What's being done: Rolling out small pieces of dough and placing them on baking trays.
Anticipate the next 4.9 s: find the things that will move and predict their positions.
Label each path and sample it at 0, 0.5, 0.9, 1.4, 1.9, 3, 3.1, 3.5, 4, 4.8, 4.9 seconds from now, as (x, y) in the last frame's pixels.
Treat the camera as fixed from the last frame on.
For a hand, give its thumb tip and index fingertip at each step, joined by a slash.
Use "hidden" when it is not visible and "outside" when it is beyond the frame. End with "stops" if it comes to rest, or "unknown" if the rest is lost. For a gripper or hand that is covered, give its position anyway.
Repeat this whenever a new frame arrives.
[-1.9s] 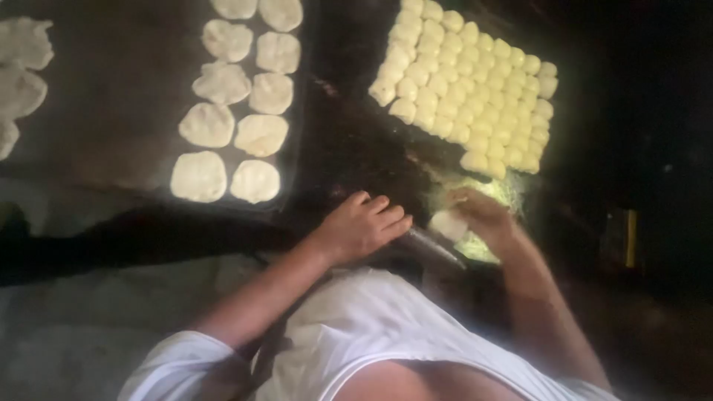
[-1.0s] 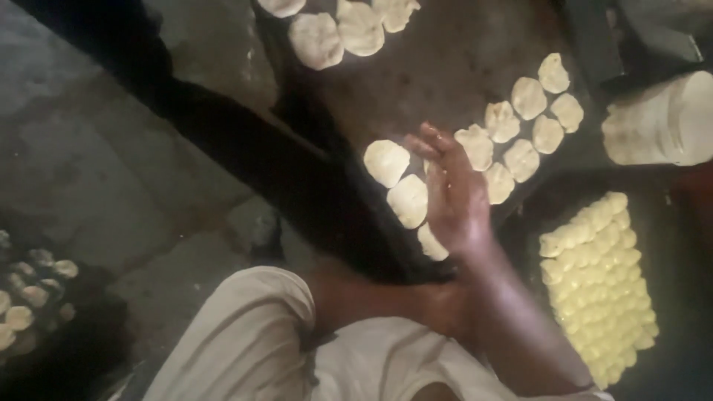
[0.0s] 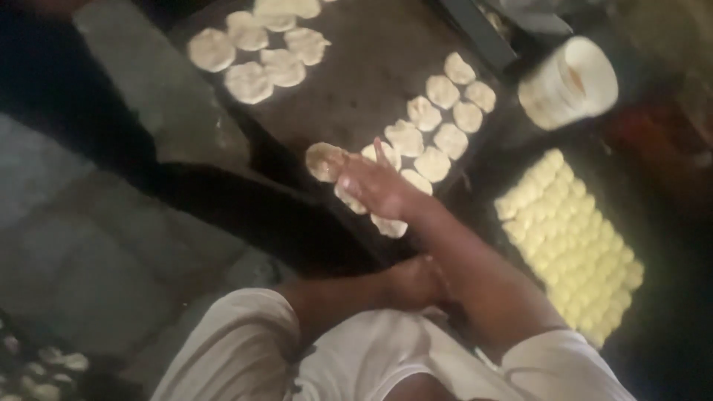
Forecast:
wooden rolling pin: (451, 317) (480, 306) (485, 274) (494, 281) (511, 306) (452, 321) (441, 319) (459, 331) (477, 305) (474, 270) (490, 301)
small dough piece: hidden (558, 285) (541, 325) (520, 327) (518, 332) (380, 117) (338, 116) (349, 130) stops
small dough piece: (519, 261) (519, 261) (519, 261) (519, 261) (519, 261) (519, 261) (519, 261) (519, 261) (583, 305) (505, 321) (510, 330)
left hand: (446, 308)/(455, 305) (453, 305)/(471, 273) (461, 278)/(463, 245) (470, 281)/(480, 250) (507, 298)/(507, 276) (433, 308)/(453, 300) (428, 306)/(448, 297) (431, 311)/(443, 304) (441, 311)/(455, 281) (449, 268)/(456, 236) (454, 287)/(463, 254)
right hand: (338, 188)/(324, 167) (548, 293)/(556, 268) (535, 338)/(547, 319) (498, 350)/(508, 326) (570, 349)/(571, 344) (390, 137)/(390, 125) (340, 140)/(336, 129) (551, 168)/(547, 157) (581, 313)/(577, 292) (478, 351)/(496, 317) (540, 359)/(541, 346)

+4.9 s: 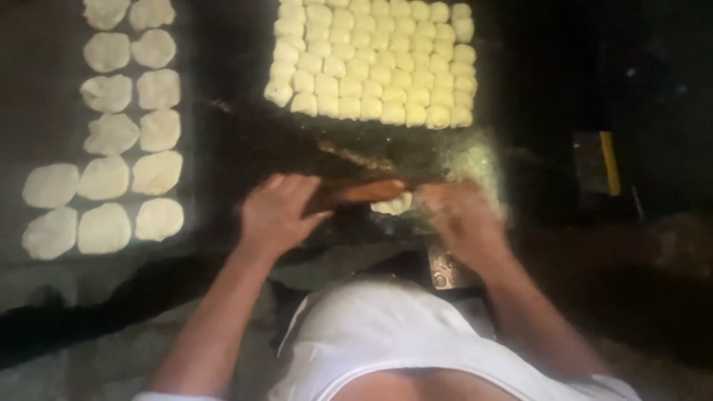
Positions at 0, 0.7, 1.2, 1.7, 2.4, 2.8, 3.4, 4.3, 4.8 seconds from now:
wooden rolling pin: (356, 194) (372, 205) (368, 222) (350, 241) (377, 240) (356, 226) (309, 159) (379, 201) (347, 222)
small dough piece: (391, 203) (397, 177) (387, 162) (60, 140) (65, 131) stops
small dough piece: (304, 104) (304, 104) hidden hidden hidden (304, 82) (377, 186) (385, 173) (406, 180)
left hand: (323, 209)/(304, 174) (343, 222)/(355, 186) (334, 244)/(337, 209) (341, 246)/(347, 235) (351, 242)/(349, 226) (332, 235)/(336, 210) (302, 191)/(277, 175) (348, 220)/(348, 180) (323, 239)/(335, 199)
right hand: (430, 204)/(427, 190) (418, 176)/(414, 160) (395, 153)/(391, 143) (104, 157)/(73, 156) (174, 62)/(166, 37) (312, 83)/(307, 68) (397, 205)/(392, 179) (451, 185)/(447, 179) (426, 174)/(426, 170)

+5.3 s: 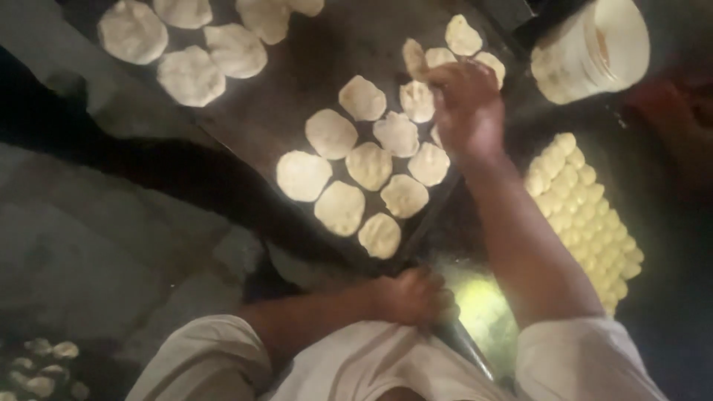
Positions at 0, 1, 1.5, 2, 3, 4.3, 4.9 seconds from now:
wooden rolling pin: (451, 329) (459, 345) (471, 258) (497, 298) (454, 325) (463, 306) (494, 254)
small dough piece: (416, 60) (397, 62) stops
small dough piece: (526, 224) (510, 235) (498, 318) (502, 324) (495, 301) (411, 32) (411, 32)
small dough piece: hidden hidden (534, 232) (534, 232) (534, 232) (543, 255) (510, 311)
left hand: (424, 327)/(440, 308) (426, 319)/(444, 309) (444, 269)/(447, 237) (466, 294)/(487, 262) (423, 319)/(448, 291) (434, 305)/(454, 275) (463, 263)/(475, 232)
right hand: (436, 81)/(429, 71) (507, 240)/(514, 222) (489, 333)/(512, 304) (547, 356)/(552, 347) (502, 295)/(507, 285) (544, 260)/(558, 246) (470, 333)/(502, 305)

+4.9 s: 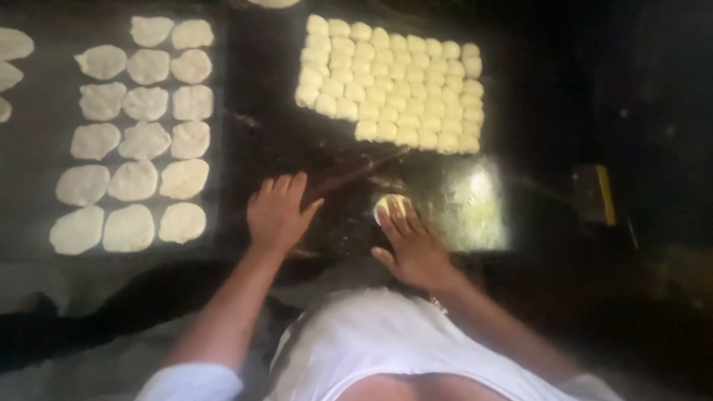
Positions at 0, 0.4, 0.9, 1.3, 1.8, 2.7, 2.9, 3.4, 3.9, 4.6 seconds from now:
wooden rolling pin: (332, 182) (390, 196) (372, 241) (349, 259) (355, 269) (329, 237) (314, 205) (325, 202) (370, 208) (341, 253)
small dough piece: (392, 209) (398, 214) (395, 217) (393, 223) (95, 52) (120, 51) stops
small dough piece: (367, 131) (367, 131) (367, 131) (367, 131) (372, 138) (382, 149) (379, 218) (378, 224) (377, 217) (388, 211)
left hand: (317, 209)/(299, 180) (374, 193)/(360, 178) (347, 254)/(355, 221) (321, 273)/(327, 238) (341, 281)/(339, 259) (313, 258)/(304, 223) (306, 227)/(286, 199) (312, 221)/(298, 192) (346, 206)/(337, 181) (319, 266)/(324, 230)
right hand: (376, 254)/(383, 211) (454, 189)/(455, 184) (427, 214)/(422, 204) (398, 211)/(398, 200) (128, 63)/(108, 54) (396, 151)/(388, 137) (399, 222)/(390, 203) (375, 257)/(373, 226) (436, 197)/(438, 187) (395, 202)/(396, 195)

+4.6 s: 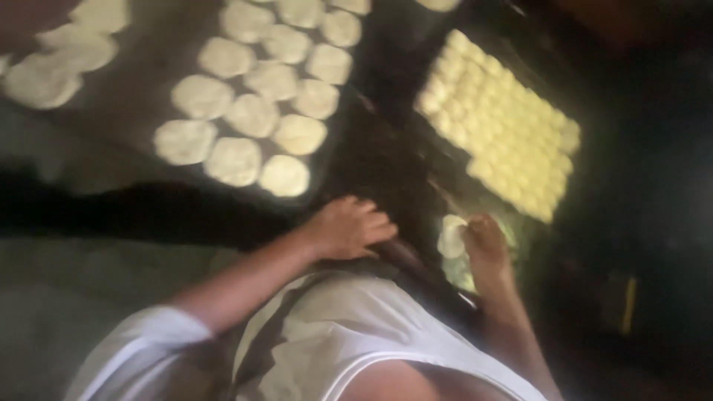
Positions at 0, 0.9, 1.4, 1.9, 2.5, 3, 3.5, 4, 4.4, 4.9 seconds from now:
wooden rolling pin: (401, 257) hidden hidden (409, 260) (415, 191) (447, 203) (427, 260) (431, 271) hidden hidden
small dough piece: (452, 236) (164, 130) stops
small dough piece: (479, 168) hidden hidden (490, 175) (465, 246) (450, 234) (464, 244) (446, 228) (189, 37) (184, 61)
left hand: (374, 260)/(394, 228) (398, 270)/(401, 264) (411, 256)/(427, 244) (382, 264)/(397, 229) (398, 208)/(392, 176) (435, 199)/(423, 178) (398, 258)/(420, 232) (405, 252)/(414, 242) (424, 265)/(434, 239) (400, 265)/(405, 254)
right hand: (464, 231)/(467, 225) (92, 45)/(92, 59) (285, 163)/(277, 139) (489, 181)/(490, 169) (427, 280)/(456, 242) (524, 227)/(522, 221) (477, 237)/(485, 229) (462, 213)/(465, 203) (220, 54)/(208, 52) (219, 48)/(215, 38)

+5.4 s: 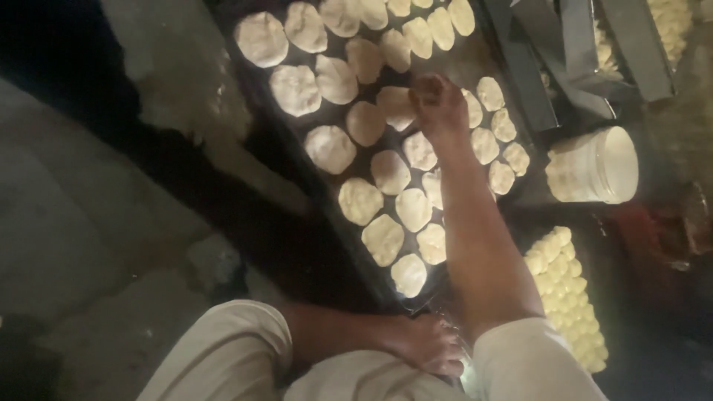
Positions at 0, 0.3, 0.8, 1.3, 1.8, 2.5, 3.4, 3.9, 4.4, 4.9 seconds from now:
wooden rolling pin: hidden hidden (465, 374) (489, 394) (495, 328) (510, 353) (472, 394) (442, 390) (450, 381) (466, 359)
small dough piece: (397, 106) (398, 100) (408, 118) stops
small dough piece: hidden hidden hidden (563, 358) (513, 391) (503, 383) (511, 322) (432, 81) (453, 88) (480, 96)
small dough piece: hidden hidden hidden hidden (538, 356) (538, 356) (538, 356) (538, 356) (538, 356) (558, 394)
left hand: (446, 371)/(448, 364) (451, 377)/(458, 368) (438, 384)/(455, 376) (455, 379)/(479, 351) (465, 333)/(476, 300) (522, 342)/(513, 315) (440, 375)/(462, 360) (429, 373)/(436, 367) (415, 369)/(444, 358) (435, 351)/(455, 322)
right hand: (412, 92)/(420, 82) (393, 119)/(389, 91) (474, 182)/(481, 156) (564, 373)/(567, 359) outside/(542, 388) outside (522, 311)/(524, 304) (452, 96)/(451, 82) (596, 294)/(601, 278) (558, 388)/(572, 381)

